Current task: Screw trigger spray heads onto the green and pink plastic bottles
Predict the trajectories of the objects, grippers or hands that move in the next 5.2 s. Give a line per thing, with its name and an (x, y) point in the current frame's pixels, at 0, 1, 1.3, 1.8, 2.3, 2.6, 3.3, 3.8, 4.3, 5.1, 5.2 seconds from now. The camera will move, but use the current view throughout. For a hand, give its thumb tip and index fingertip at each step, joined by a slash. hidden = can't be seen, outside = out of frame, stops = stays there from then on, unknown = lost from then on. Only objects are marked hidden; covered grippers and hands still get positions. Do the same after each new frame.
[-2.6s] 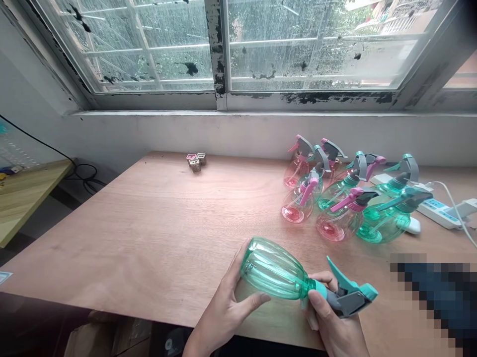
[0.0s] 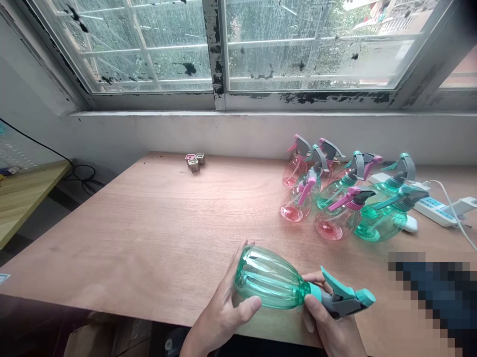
green plastic bottle: (270, 278) (272, 280) (272, 279) (279, 281) (298, 301) (343, 270) (314, 235) stops
teal and gray spray head: (341, 298) (342, 295) (338, 290) (356, 291) (383, 317) (442, 296) (339, 204) stops
left hand: (260, 299)/(245, 242) (265, 304)/(252, 245) (268, 299)/(252, 245) (265, 291)/(255, 246) (250, 277)/(252, 245) (256, 275)/(257, 248) (265, 286)/(266, 260) (280, 301)/(274, 261) (280, 299)/(276, 263) (284, 306)/(281, 269) (284, 306)/(281, 269)
right hand: (305, 291)/(302, 284) (311, 289)/(305, 277) (312, 285)/(307, 272) (312, 301)/(306, 271) (331, 317)/(315, 277) (372, 278)/(371, 256) (319, 230)/(332, 212) (300, 296)/(303, 264) (301, 294)/(311, 265) (345, 219)/(413, 194) (340, 212)/(406, 184)

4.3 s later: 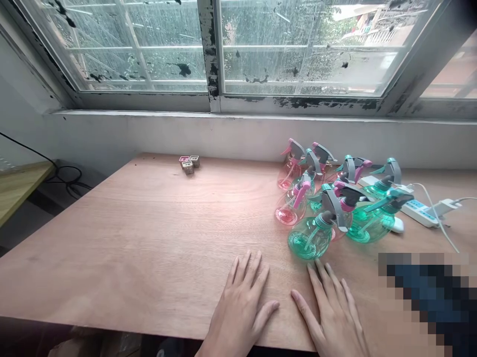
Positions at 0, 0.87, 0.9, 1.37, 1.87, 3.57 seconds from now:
green plastic bottle: (309, 238) (309, 238) (309, 238) (309, 240) (316, 243) (179, 260)
teal and gray spray head: (333, 207) (333, 207) (333, 207) (327, 214) (329, 212) (330, 299)
left hand: (276, 303)/(272, 266) (280, 310)/(277, 273) (281, 311)/(277, 273) (277, 307)/(270, 263) (271, 298)/(257, 253) (187, 261)/(168, 241)
right hand: (297, 297)/(307, 268) (340, 223)/(403, 198) (335, 216)/(396, 188) (313, 213)/(320, 210) (317, 214)/(317, 208) (325, 207)/(345, 178)

